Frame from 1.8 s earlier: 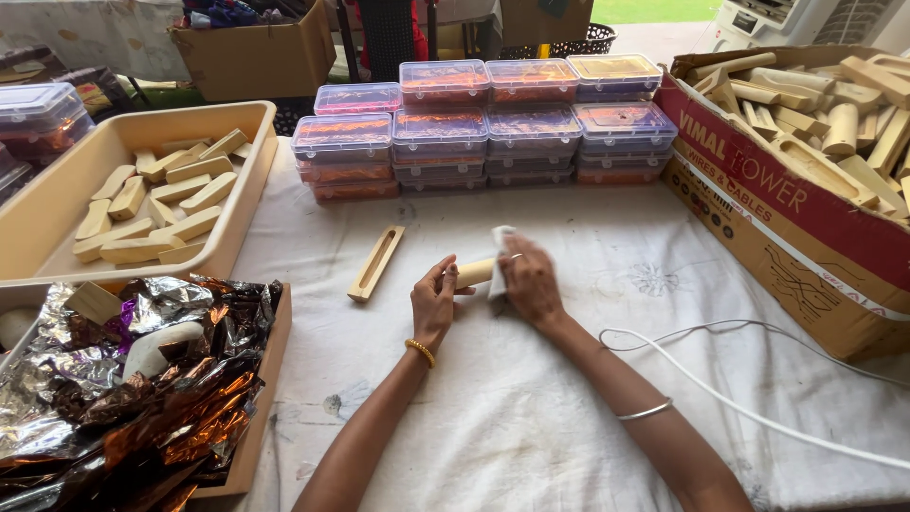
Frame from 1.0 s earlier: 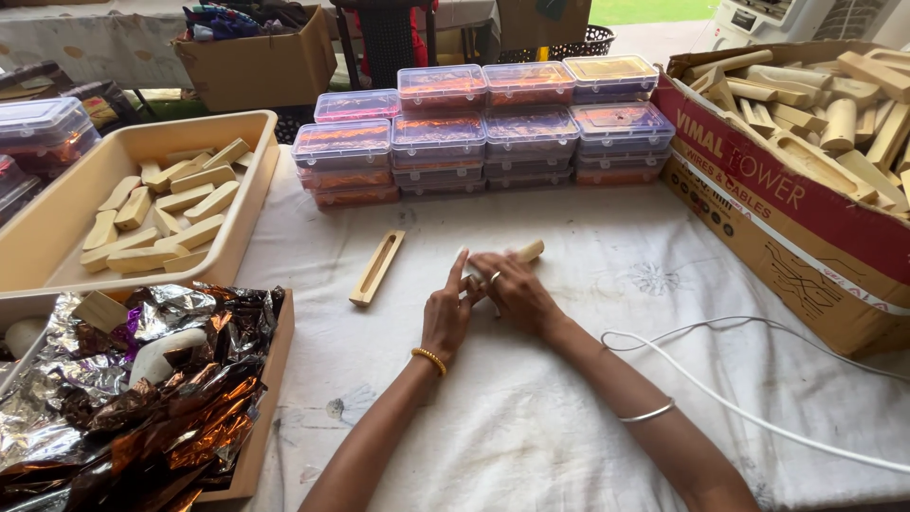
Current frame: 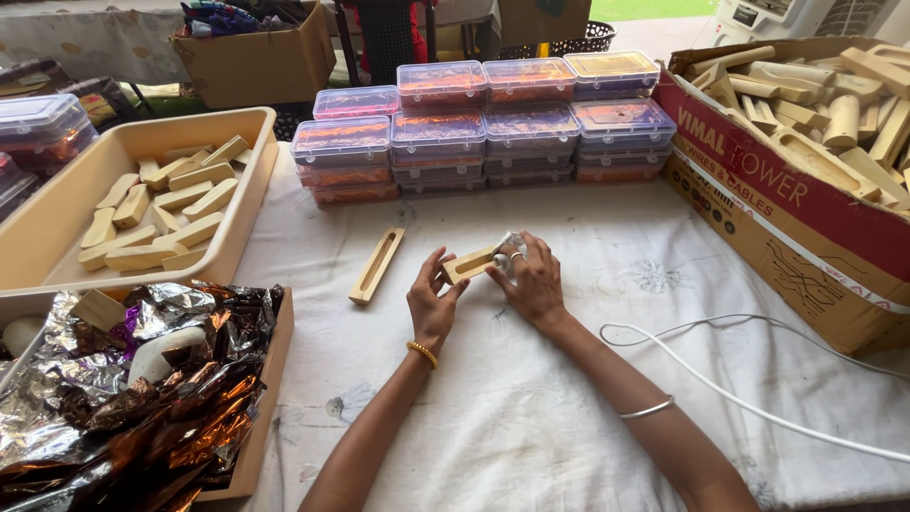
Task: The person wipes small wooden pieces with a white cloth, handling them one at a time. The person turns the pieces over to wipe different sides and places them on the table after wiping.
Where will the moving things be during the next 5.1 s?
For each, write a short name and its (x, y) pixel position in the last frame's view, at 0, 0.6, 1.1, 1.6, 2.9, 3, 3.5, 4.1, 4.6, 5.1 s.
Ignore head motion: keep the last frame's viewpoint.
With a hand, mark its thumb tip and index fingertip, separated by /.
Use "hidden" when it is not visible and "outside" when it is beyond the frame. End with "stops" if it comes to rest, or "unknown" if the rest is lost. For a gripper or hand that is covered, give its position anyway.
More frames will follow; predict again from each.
small white cloth: (509, 250) (519, 250) (498, 255) (490, 265) (508, 254) (501, 258) (506, 254) (504, 246) (511, 243) (477, 255)
left hand: (466, 280)/(441, 245) (469, 281)/(451, 255) (471, 284)/(457, 254) (475, 286)/(461, 258) (447, 266)/(451, 257) (448, 266)/(453, 258) (448, 266)/(457, 263) (441, 264)/(457, 273) (442, 265)/(459, 267) (436, 263)/(459, 280)
right hand: (485, 270)/(505, 250) (522, 269)/(517, 253) (502, 262)/(496, 255) (504, 271)/(489, 261) (518, 264)/(509, 252) (513, 263)/(504, 257) (516, 262)/(508, 249) (478, 274)/(493, 237) (503, 263)/(505, 240) (477, 286)/(459, 259)

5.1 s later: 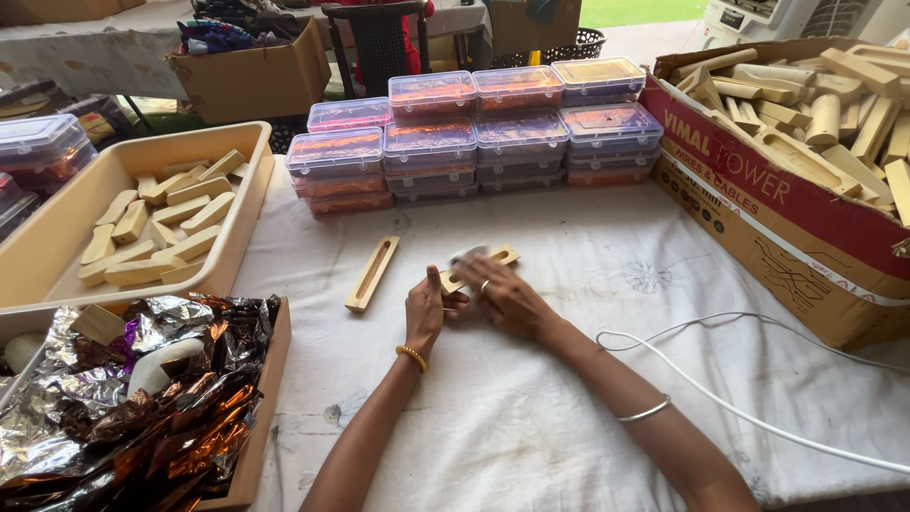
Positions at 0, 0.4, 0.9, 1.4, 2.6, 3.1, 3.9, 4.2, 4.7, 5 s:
slotted wooden piece: (479, 269) (480, 266) (473, 268) (485, 264) (487, 264) (493, 265) stops
small white cloth: (472, 260) (462, 265) (486, 254) (508, 254) (488, 262) (460, 267) (468, 278) (511, 273) (464, 272) (518, 266)
left hand: (431, 269)/(456, 285) (436, 272)/(458, 292) (456, 275)/(456, 272) (460, 284)/(461, 263) (455, 281)/(458, 260) (459, 284)/(465, 267) (458, 279)/(446, 260) (457, 279)/(444, 264) (466, 286)/(451, 263) (467, 288)/(453, 261)
right hand: (472, 291)/(455, 265) (469, 300)/(441, 280) (485, 270)/(482, 240) (508, 258)/(510, 237) (503, 265)/(488, 244) (472, 284)/(459, 262) (474, 283)/(463, 263) (519, 253)/(520, 246) (472, 294)/(454, 269) (522, 253)/(518, 244)

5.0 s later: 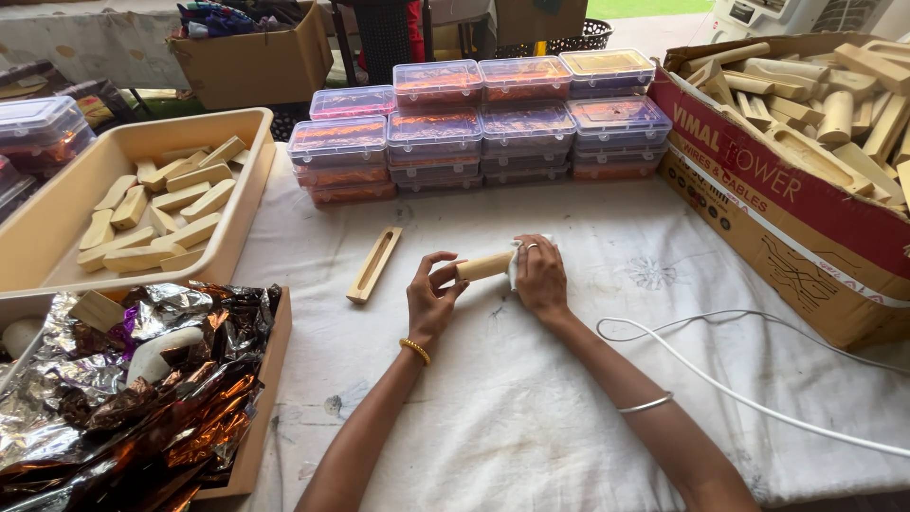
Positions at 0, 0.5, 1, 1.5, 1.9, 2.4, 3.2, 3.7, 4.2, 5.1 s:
small white cloth: (520, 260) (474, 270) (505, 277) (489, 286) (503, 284) (491, 289) (502, 288) (508, 281) (517, 278) (515, 245)
left hand: (469, 282)/(455, 255) (469, 284)/(464, 249) (455, 273)/(451, 259) (474, 285)/(458, 249) (466, 284)/(459, 258) (480, 297)/(472, 260) (471, 291)/(461, 258) stops
right hand: (525, 247)/(521, 238) (477, 279)/(468, 257) (507, 253)/(503, 255) (481, 287)/(475, 265) (497, 267)/(493, 257) (484, 278)/(481, 268) (488, 272)/(483, 265) (504, 265)/(503, 255) (516, 262)/(512, 254) (533, 265)/(507, 241)

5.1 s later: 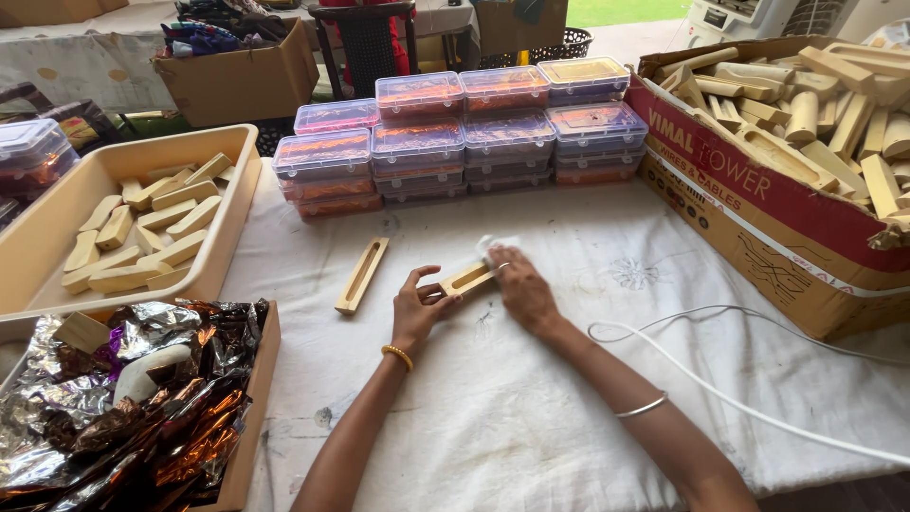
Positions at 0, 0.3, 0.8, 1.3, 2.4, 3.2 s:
slotted wooden piece: (478, 273) (482, 271) (469, 290) (485, 284) (480, 291) (489, 269)
small white cloth: (496, 250) (456, 280) (474, 261) (499, 243) (510, 263) (481, 270)
left hand: (458, 297)/(439, 266) (455, 295)/(442, 270) (464, 299)/(455, 285) (473, 296)/(473, 279) (464, 295)/(472, 282) (473, 289)/(469, 272)
right hand: (515, 269)/(489, 247) (468, 290)/(444, 272) (481, 274)/(469, 257) (501, 252)/(502, 232) (520, 244)/(511, 261) (524, 249)/(485, 248)

